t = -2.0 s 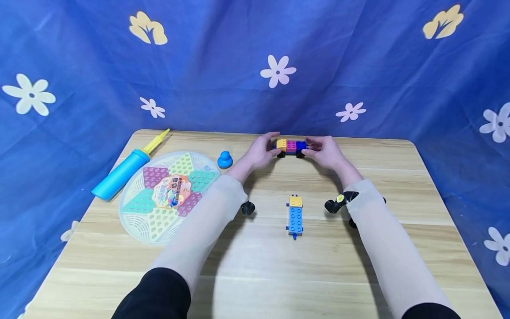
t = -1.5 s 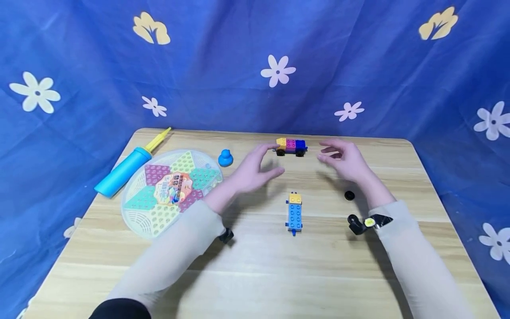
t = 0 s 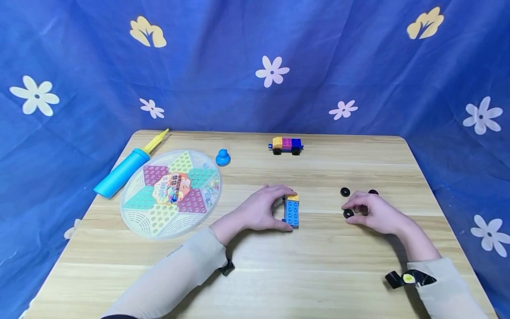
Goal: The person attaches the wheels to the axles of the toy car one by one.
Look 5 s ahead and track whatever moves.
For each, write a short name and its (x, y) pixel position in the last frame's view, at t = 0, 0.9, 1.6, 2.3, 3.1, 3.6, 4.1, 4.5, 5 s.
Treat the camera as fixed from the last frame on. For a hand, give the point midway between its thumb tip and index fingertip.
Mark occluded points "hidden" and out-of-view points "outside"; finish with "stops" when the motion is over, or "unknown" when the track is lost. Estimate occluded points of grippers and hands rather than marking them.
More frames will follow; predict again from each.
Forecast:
blue and yellow toy block car: (292, 211) (287, 190) (288, 185) (292, 182) stops
black toy wheel: (348, 214) (337, 193) (315, 190) (305, 192) (305, 190) (305, 192) (303, 191) (305, 193) (302, 196)
left hand: (282, 211) (278, 194) (278, 190) stops
right hand: (331, 215) (322, 197) (302, 191) (294, 195) (293, 192) (291, 196) (290, 195) (291, 196) (290, 189)

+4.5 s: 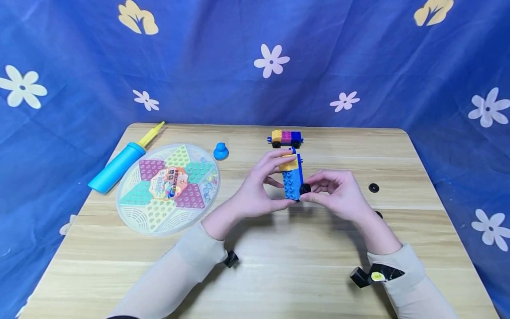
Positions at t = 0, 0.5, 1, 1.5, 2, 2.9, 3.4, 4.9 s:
blue and yellow toy block car: (292, 177) (293, 178) (296, 179) (296, 172) (289, 173) (281, 173) (281, 175) (290, 183)
black toy wheel: (305, 189) (303, 192) (304, 195) (299, 192) (294, 189) (286, 191) (287, 193) (294, 201)
black toy wheel: hidden hidden (347, 185) (347, 185) (347, 185) (347, 185) (345, 184) (311, 171)
left hand: (282, 181) (280, 184) (282, 183) (281, 161) (277, 160) (269, 163) (270, 164) (279, 173)
right hand: (291, 192) (290, 185) (288, 187) (286, 184) (293, 182) (330, 185) (329, 184) (295, 172)

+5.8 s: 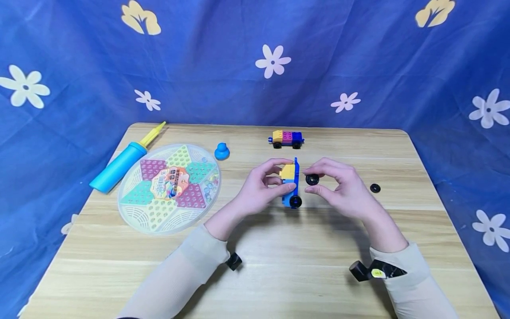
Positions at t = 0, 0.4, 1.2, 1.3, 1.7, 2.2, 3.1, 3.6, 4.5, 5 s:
blue and yellow toy block car: (291, 183) (291, 183) (293, 185) (293, 186) (291, 185) (288, 183) (284, 179) (285, 180) (292, 165) (285, 166)
black toy wheel: (312, 179) (311, 175) (301, 174) (300, 174) (298, 174) (298, 173) hidden hidden hidden hidden
left hand: (280, 175) (280, 175) (283, 176) (282, 176) (281, 177) (278, 174) (275, 179) (275, 180) (266, 156) (268, 152)
right hand: (291, 182) (291, 178) (283, 176) (283, 176) (280, 176) (281, 175) (279, 178) (274, 181) (288, 176) (279, 181)

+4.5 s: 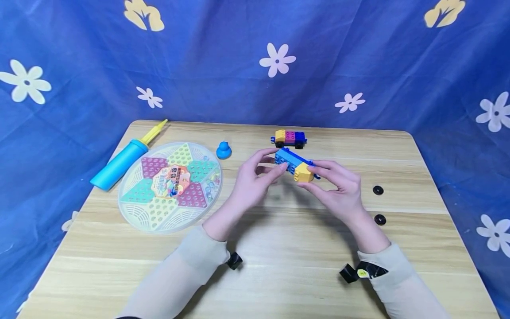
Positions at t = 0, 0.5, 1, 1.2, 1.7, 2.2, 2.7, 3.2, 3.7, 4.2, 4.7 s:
blue and yellow toy block car: (295, 166) (288, 166) (281, 168) (279, 168) (273, 172) (271, 174) (273, 173) (277, 175) (282, 179) (285, 182) (283, 177)
black toy wheel: hidden hidden hidden hidden (276, 157) (274, 158) (276, 158) (282, 160) (288, 164) (292, 166) (289, 161)
black toy wheel: hidden hidden hidden hidden (282, 182) (279, 183) (281, 184) (285, 186) (290, 190) (293, 192) hidden
black toy wheel: (378, 190) (378, 190) (378, 190) (378, 190) (378, 190) (378, 190) (378, 185) (364, 173) (336, 169) (307, 167) (295, 176)
left hand: (269, 156) (271, 152) (266, 153) (264, 155) (260, 160) (259, 162) (261, 162) (266, 164) (272, 168) (276, 170) (273, 165)
right hand: (291, 177) (282, 182) (299, 178) (312, 173) (344, 174) (359, 187) (363, 184) (349, 175) (322, 171) (291, 170) (278, 181)

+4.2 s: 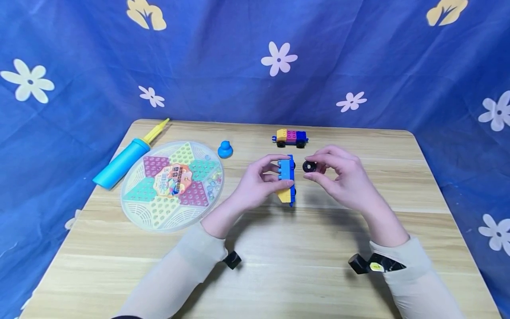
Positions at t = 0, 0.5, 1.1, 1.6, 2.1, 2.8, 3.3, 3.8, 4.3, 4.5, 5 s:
blue and yellow toy block car: (287, 181) (285, 176) (282, 170) (283, 173) (281, 172) (276, 177) (275, 176) (276, 178) (281, 182) (284, 183) (289, 185)
black toy wheel: (293, 165) (290, 160) (286, 155) (288, 159) (286, 157) (282, 162) (281, 161) (283, 163) (288, 167) (291, 168) (294, 170)
black toy wheel: (309, 167) (298, 176) (290, 184) (290, 187) (288, 185) (284, 190) (284, 190) (284, 193) (289, 197) (292, 199) (296, 202)
black toy wheel: (382, 218) (382, 218) (382, 218) (382, 218) (382, 218) (382, 218) (383, 218) (377, 201) (348, 179) (332, 176) (306, 172)
left hand: (278, 170) (275, 164) (271, 157) (272, 161) (270, 158) (266, 163) (264, 162) (266, 165) (271, 169) (274, 170) (278, 172)
right hand: (293, 169) (280, 180) (274, 189) (273, 191) (291, 186) (363, 206) (365, 220) (360, 202) (329, 181) (314, 178) (287, 174)

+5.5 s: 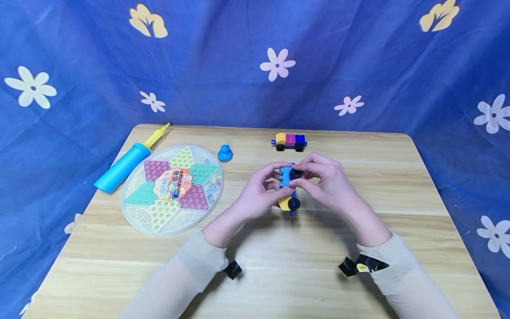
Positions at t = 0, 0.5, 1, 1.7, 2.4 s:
blue and yellow toy block car: (288, 190) (289, 189) (289, 184) (286, 183) (287, 169)
black toy wheel: (294, 204) (296, 203) (292, 200) (283, 189) (276, 179)
left hand: (280, 177) (281, 177) (275, 172) (275, 185) (266, 169)
right hand: (278, 178) (277, 176) (279, 173) (279, 184) (288, 171)

